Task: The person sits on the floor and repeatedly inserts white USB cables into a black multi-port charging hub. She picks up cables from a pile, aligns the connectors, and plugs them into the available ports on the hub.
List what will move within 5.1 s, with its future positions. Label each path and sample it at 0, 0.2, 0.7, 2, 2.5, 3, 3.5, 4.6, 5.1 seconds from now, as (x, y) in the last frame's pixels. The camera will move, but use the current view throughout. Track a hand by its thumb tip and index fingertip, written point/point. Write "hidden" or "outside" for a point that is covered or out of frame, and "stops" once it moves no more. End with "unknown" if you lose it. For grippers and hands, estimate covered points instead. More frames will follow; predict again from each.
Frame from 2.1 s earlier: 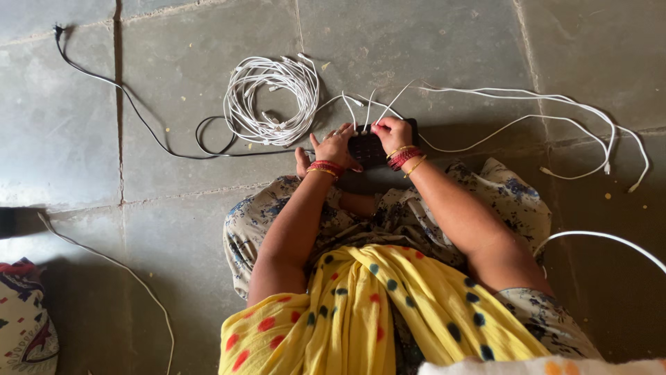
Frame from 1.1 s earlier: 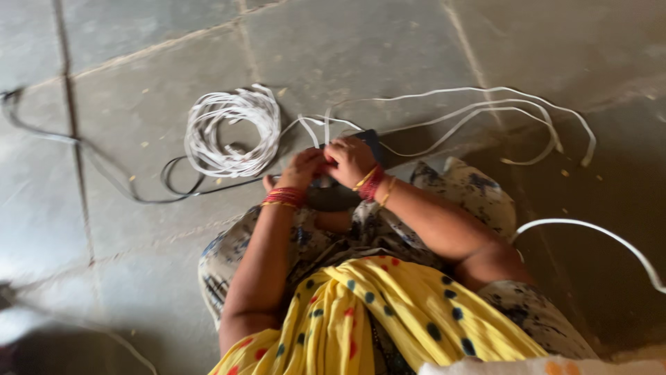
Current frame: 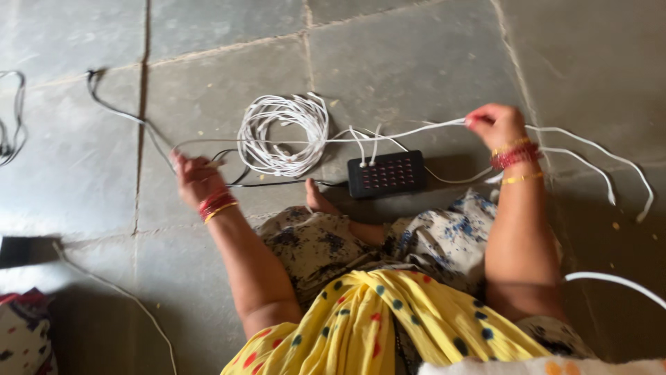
white USB cable: (349, 140) (345, 190) (370, 210) hidden hidden hidden hidden hidden hidden
white USB cable: (536, 129) (536, 129) (536, 129) (536, 129) (536, 129) (536, 129) (536, 129) (481, 148) (491, 143)
black multi-port charging hub: (386, 175) (386, 175) (386, 175) (381, 165) (376, 169) (374, 171) (367, 172) (356, 181) (359, 182)
left hand: (179, 162)/(177, 152) (267, 147)/(272, 138) (302, 148)/(317, 154) (344, 182)/(333, 168) (338, 186)/(332, 180) (345, 188)/(336, 190) (353, 201)/(344, 154) (356, 203)/(344, 152) (360, 154)/(366, 161)
right hand: (465, 123)/(469, 119) (409, 169)/(404, 165) (412, 144)/(410, 134) (424, 153)/(422, 147) (415, 170)/(415, 176) (413, 170)/(414, 164) (376, 160)/(376, 154) (353, 160)/(354, 155) (361, 168)/(365, 162)

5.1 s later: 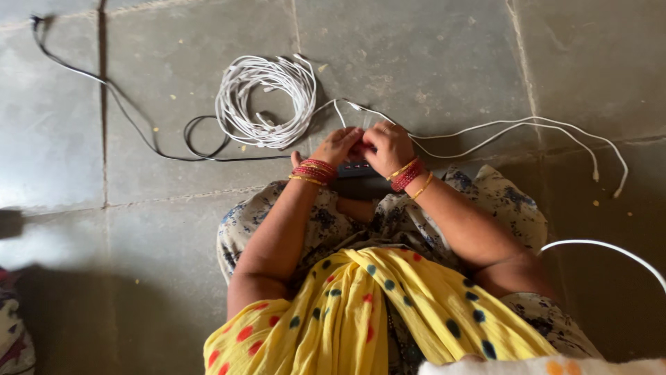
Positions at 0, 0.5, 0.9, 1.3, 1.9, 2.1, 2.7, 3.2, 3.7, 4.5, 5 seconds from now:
white USB cable: (494, 123) (399, 100) (397, 108) (366, 174) (233, 19) (245, 122) hidden hidden hidden hidden hidden
white USB cable: (470, 150) (470, 150) (470, 150) (470, 150) (470, 150) (470, 150) (470, 150) (461, 151) (455, 136) (464, 135) (377, 93)
left hand: (359, 131)/(364, 138) (228, 99)/(240, 101) (121, 143)/(126, 133) (371, 147)/(372, 158) (262, 79)/(265, 73) (301, 131)/(297, 107) (332, 145)/(328, 124) (348, 139)/(344, 137) (332, 118)/(338, 112) (301, 110)/(315, 112) (138, 144)/(144, 124)
right hand: (361, 147)/(366, 140) (422, 108)/(418, 103) (502, 94)/(512, 92) (397, 165)/(396, 159) (427, 109)/(427, 104) (420, 117)/(421, 110) (379, 148)/(380, 140) (350, 180)/(356, 127) (352, 176)/(358, 122) (374, 111)/(368, 106) (492, 76)/(495, 72)

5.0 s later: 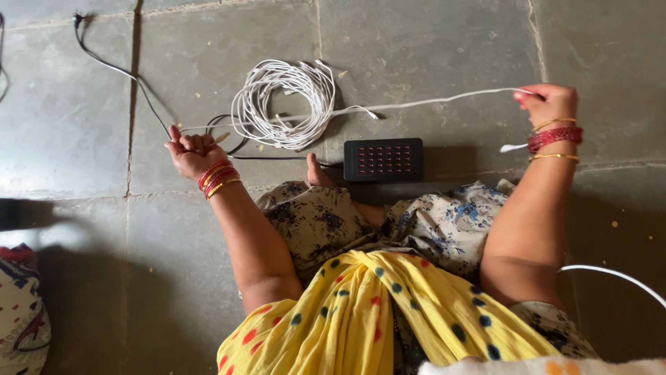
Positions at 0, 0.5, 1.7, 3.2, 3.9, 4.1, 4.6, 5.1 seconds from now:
white USB cable: (395, 105) (375, 136) (284, 134) hidden hidden hidden hidden hidden
left hand: (164, 143)/(171, 125) (374, 145)/(387, 149) (329, 144)/(321, 128) (390, 224)/(384, 216) outside outside outside (464, 372)/(509, 348)
right hand: (515, 93)/(518, 89) (387, 161)/(387, 156) (411, 139)/(412, 128) (394, 179)/(385, 125) (396, 161)/(400, 117) (397, 155)/(404, 111) (406, 150)/(411, 113) (402, 158)/(403, 130)

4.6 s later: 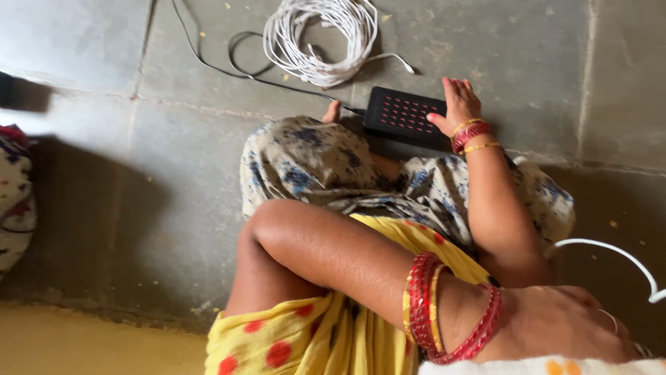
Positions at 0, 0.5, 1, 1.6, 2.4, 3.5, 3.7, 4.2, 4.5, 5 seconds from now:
white USB cable: hidden hidden hidden (316, 62) (380, 101) (450, 59) (444, 92) (399, 64) (392, 66) (450, 39)
left hand: outside/(635, 363) (481, 316)/(530, 299) (337, 214)/(373, 203) (324, 60)/(326, 64) (379, 72)/(381, 73) (266, 41)/(267, 37) (279, 41)/(277, 32) (309, 31)/(310, 23) (315, 23)/(319, 16) (421, 94)/(433, 67)
right hand: (431, 117)/(447, 78) (425, 124)/(432, 96) (421, 129)/(426, 102) (420, 131)/(423, 103) (423, 101)/(421, 93) (594, 91)/(594, 90) (609, 100)/(614, 99) (453, 112)/(458, 105) (456, 104)/(463, 96) (422, 94)/(412, 91)

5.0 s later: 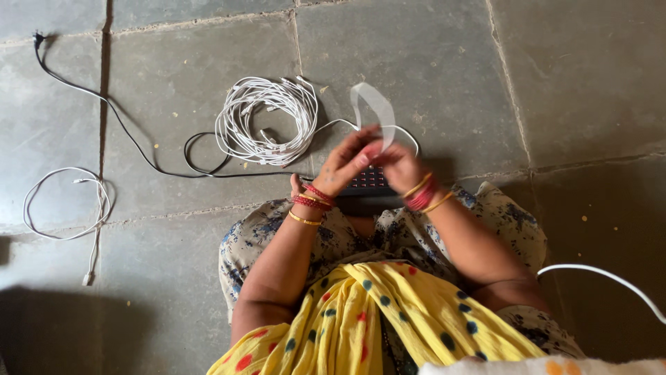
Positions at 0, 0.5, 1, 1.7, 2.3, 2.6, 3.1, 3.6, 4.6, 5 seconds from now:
white USB cable: (380, 106) (477, 109) (501, 109) (495, 111) (487, 100) (488, 99) (489, 99) (487, 98) (485, 94) (485, 93)
left hand: (367, 158)/(373, 132) (323, 133)/(324, 129) (363, 167)/(375, 151) (363, 161)/(362, 153) (354, 149)/(353, 143) (355, 152)/(352, 145) (341, 186)/(331, 146) stops
right hand: (370, 154)/(361, 153) (645, 106)/(627, 97) (386, 149)/(381, 127) (389, 157)/(387, 154) (391, 161)/(391, 158) (389, 161)/(390, 158) (387, 158)/(387, 155) (391, 155)/(392, 152) (397, 152)/(389, 159) (392, 155)/(387, 159)

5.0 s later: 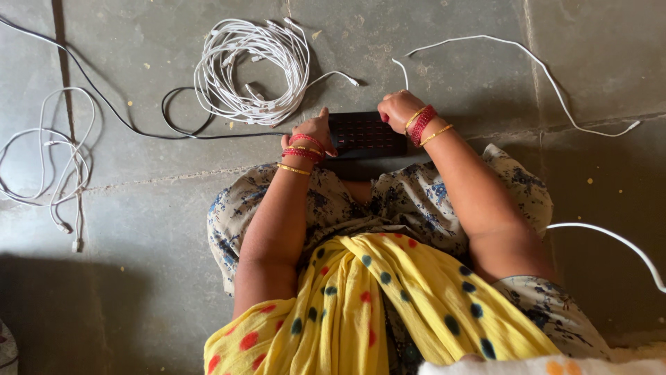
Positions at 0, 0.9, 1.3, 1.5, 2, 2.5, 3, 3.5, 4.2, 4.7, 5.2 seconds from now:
white USB cable: (505, 41) (480, 43) (508, 36) stops
white USB cable: hidden hidden hidden hidden (241, 98) (216, 56) (324, 84) (358, 89) (357, 87) (362, 48) (440, 19)
left hand: (338, 158)/(326, 107) (338, 155)/(327, 105) (316, 112)/(313, 98) (247, 86)/(251, 79) (249, 98)/(246, 104) (232, 63)/(217, 57) (306, 90)/(309, 72) (395, 131)/(404, 117) (391, 126)/(399, 114) (394, 111)/(374, 82) (374, 126)/(367, 87)
right hand: (393, 116)/(387, 120) (435, 102)/(448, 97) (458, 60)/(471, 52) (458, 64)/(471, 56) (449, 74)/(460, 61) (439, 78)/(449, 65) (393, 90)/(393, 65) (404, 100)/(405, 90) (401, 92)/(404, 76) (419, 70)/(413, 95) (477, 42)/(461, 56)

